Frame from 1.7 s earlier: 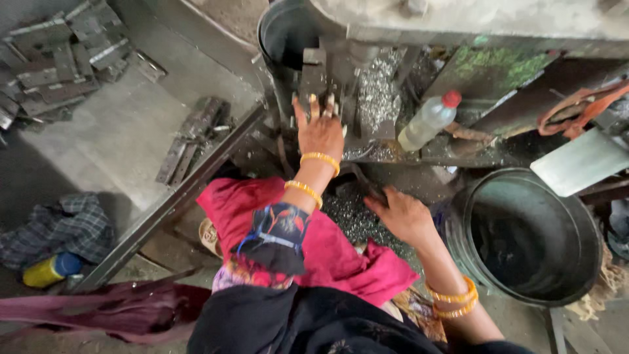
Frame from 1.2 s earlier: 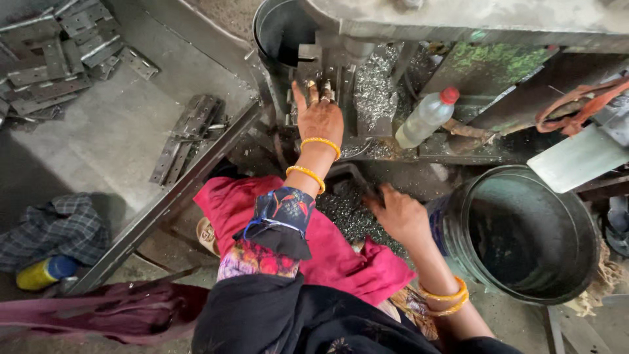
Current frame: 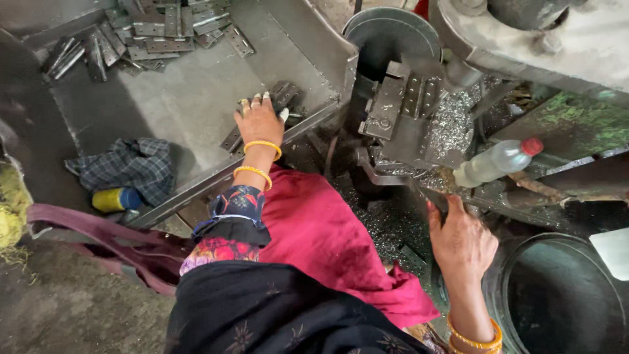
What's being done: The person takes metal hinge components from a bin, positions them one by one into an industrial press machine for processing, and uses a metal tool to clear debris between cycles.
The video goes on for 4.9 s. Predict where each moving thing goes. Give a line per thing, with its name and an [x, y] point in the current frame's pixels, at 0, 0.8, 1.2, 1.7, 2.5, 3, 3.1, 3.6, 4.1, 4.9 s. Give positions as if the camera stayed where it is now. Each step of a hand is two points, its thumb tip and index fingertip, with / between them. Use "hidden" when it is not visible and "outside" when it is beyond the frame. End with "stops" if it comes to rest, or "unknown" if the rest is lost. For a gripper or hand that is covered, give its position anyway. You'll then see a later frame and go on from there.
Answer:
bent metal press lever: [417, 187] [414, 193] [415, 203] [409, 220] [404, 221] [408, 213] [407, 218] [406, 209] [406, 206] [401, 222]
steel hinge: [278, 96] [355, 113] [403, 139] [406, 126] [406, 116] [408, 107] [409, 114] [404, 112] [407, 105] [412, 98]
left hand: [282, 113]/[264, 91] [353, 133]/[346, 110] [399, 166]/[395, 157] [403, 152]/[399, 134] [402, 147]/[398, 132] [401, 146]/[397, 135] [398, 143]/[399, 125] [393, 143]/[396, 126] [394, 137]/[396, 124] [398, 120]/[404, 102]
right hand: [431, 206]/[452, 201] [425, 208]/[444, 207] [418, 226]/[442, 209] [409, 241]/[426, 234] [404, 242]/[415, 242] [409, 242]/[418, 234] [408, 241]/[423, 233] [407, 234]/[425, 228] [410, 239]/[423, 237] [401, 247]/[413, 245]

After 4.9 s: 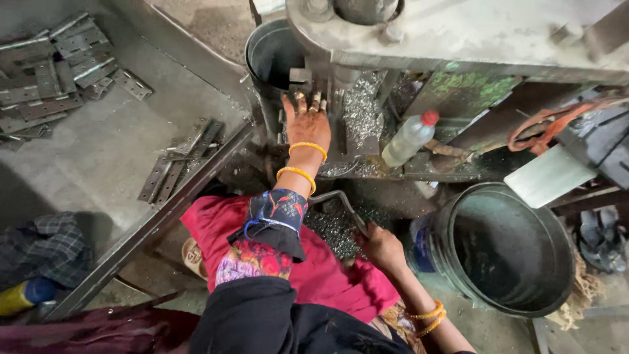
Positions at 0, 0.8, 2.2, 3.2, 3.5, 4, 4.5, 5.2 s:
bent metal press lever: [351, 209] [352, 193] [353, 195] [352, 203] [353, 202] [344, 174] [355, 178] [350, 192]
steel hinge: [322, 92] [335, 122] [327, 108] [322, 90] hidden hidden hidden hidden
steel hinge: [200, 138] [200, 138] [200, 138] [200, 138] [200, 138] [191, 120] [238, 122] [317, 118]
left hand: [318, 115]/[320, 97] [341, 134]/[332, 127] [323, 129]/[322, 113] [323, 115]/[320, 98] [321, 123]/[318, 105] [211, 132]/[180, 112] [231, 132]/[223, 117] [323, 141]/[317, 133]
right hand: [355, 233]/[367, 228] [353, 216]/[371, 199] [361, 221]/[378, 211] [358, 226]/[370, 222] [357, 228]/[366, 216] [357, 187]/[377, 177] [365, 189]/[384, 184] [354, 215]/[372, 193]

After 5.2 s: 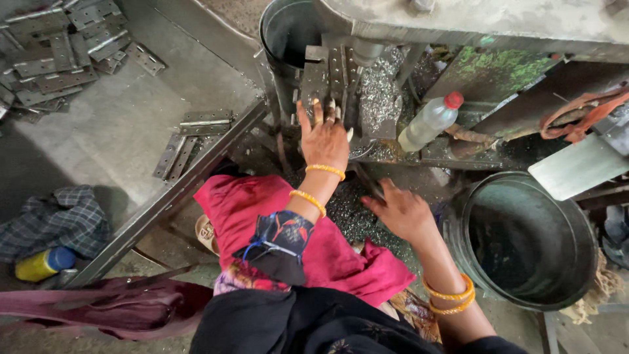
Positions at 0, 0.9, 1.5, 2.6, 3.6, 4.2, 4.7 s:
steel hinge: [337, 101] [339, 85] [340, 74] [353, 128] [342, 101] [342, 106] [347, 101]
left hand: [340, 126]/[334, 118] [340, 122]/[335, 112] [339, 102]/[337, 84] [350, 133]/[353, 117] [344, 117]/[339, 106] [349, 130]/[338, 118] [341, 129]/[337, 116]
right hand: [368, 204]/[387, 183] [374, 199]/[391, 194] [367, 213]/[381, 211] [374, 186]/[390, 171] [375, 210]/[392, 195] [366, 214]/[387, 197] [372, 215]/[389, 201]

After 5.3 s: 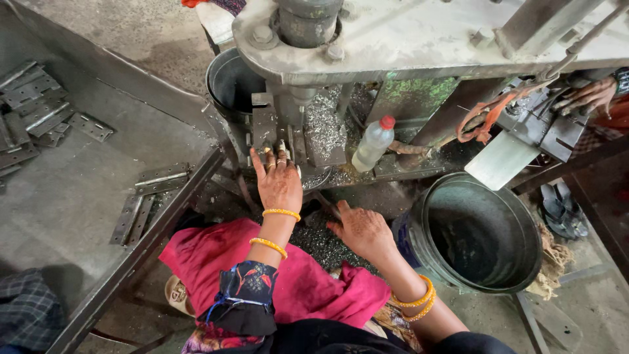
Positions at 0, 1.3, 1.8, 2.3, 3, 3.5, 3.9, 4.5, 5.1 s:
bent metal press lever: [325, 204] [322, 212] [325, 215] [323, 217] [302, 189] [307, 185] [308, 187] [313, 189] [323, 200]
steel hinge: [286, 141] [285, 141] [285, 133] [280, 122] hidden hidden hidden hidden hidden
steel hinge: [163, 176] [163, 176] [163, 176] [163, 176] [163, 176] [153, 159] [146, 160] [217, 123] [283, 144]
left hand: [292, 167]/[286, 163] [287, 161]/[281, 146] [285, 155]/[281, 146] [285, 143]/[280, 130] [150, 187]/[137, 161] [149, 173]/[144, 170] [145, 173]/[135, 156] [238, 142]/[244, 128] [292, 169]/[285, 162]
right hand: [330, 225]/[344, 206] [331, 238]/[347, 214] [335, 235]/[351, 228] [331, 236]/[346, 224] [320, 196]/[335, 183] [325, 190]/[337, 185] [322, 194]/[337, 188] [326, 196]/[339, 190] [326, 219]/[343, 202]

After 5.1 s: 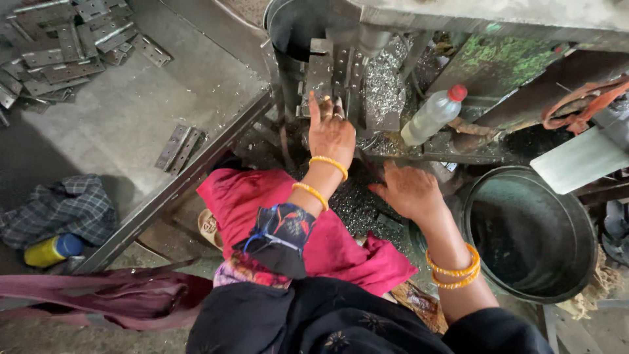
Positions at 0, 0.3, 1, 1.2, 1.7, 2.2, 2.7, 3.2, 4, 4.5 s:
bent metal press lever: [371, 167] [366, 182] [366, 177] [368, 180] [369, 178] [374, 171] [370, 168] [369, 175] stops
steel hinge: [340, 98] [340, 88] [334, 95] [337, 91] [335, 91] [340, 92] [336, 91] [339, 91] [341, 74] [340, 72]
left hand: [343, 128]/[337, 120] [348, 120]/[335, 102] [341, 123]/[331, 112] [341, 122]/[333, 107] [338, 121]/[331, 111] [339, 119]/[337, 105] [344, 117]/[334, 109] [342, 116]/[337, 102] [339, 99]/[337, 87] [339, 96]/[336, 87]
right hand: [371, 187]/[391, 172] [374, 208]/[389, 202] [371, 199]/[391, 193] [372, 201]/[387, 192] [377, 201]/[390, 182] [380, 191]/[398, 185] [379, 188]/[395, 180] [383, 198]/[394, 193] [382, 200]/[395, 194] [381, 201]/[394, 188]

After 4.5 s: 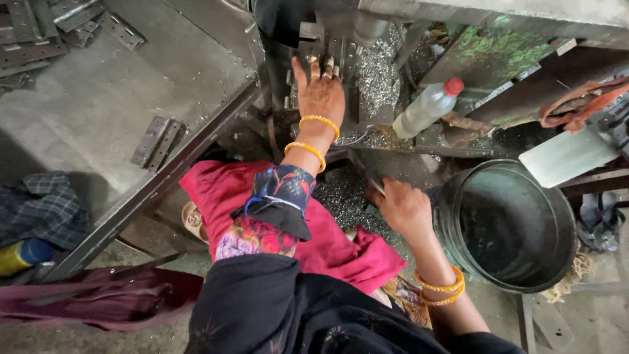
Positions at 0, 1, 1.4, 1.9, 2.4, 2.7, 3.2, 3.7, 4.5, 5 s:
bent metal press lever: [362, 170] [363, 158] [361, 169] [366, 166] [358, 173] [366, 172] [365, 169] [357, 169] [362, 170] [350, 166]
steel hinge: [335, 59] [332, 73] [336, 64] [337, 96] [333, 87] [330, 89] [330, 88] [333, 76] [325, 55] hidden
left hand: [333, 85]/[330, 75] [346, 114]/[335, 89] [363, 90]/[362, 78] [340, 123]/[327, 102] [341, 104]/[328, 86] [330, 114]/[322, 104] [338, 120]/[330, 114] [332, 104]/[326, 95] [329, 85]/[325, 77] [288, 95]/[284, 74]
right hand: [375, 196]/[388, 183] [373, 178]/[392, 170] [359, 184]/[379, 171] [360, 185]/[384, 168] [368, 201]/[381, 193] [371, 189]/[388, 179] [370, 188]/[388, 175] [372, 193]/[384, 182] [371, 193]/[385, 184] [358, 199]/[371, 189]

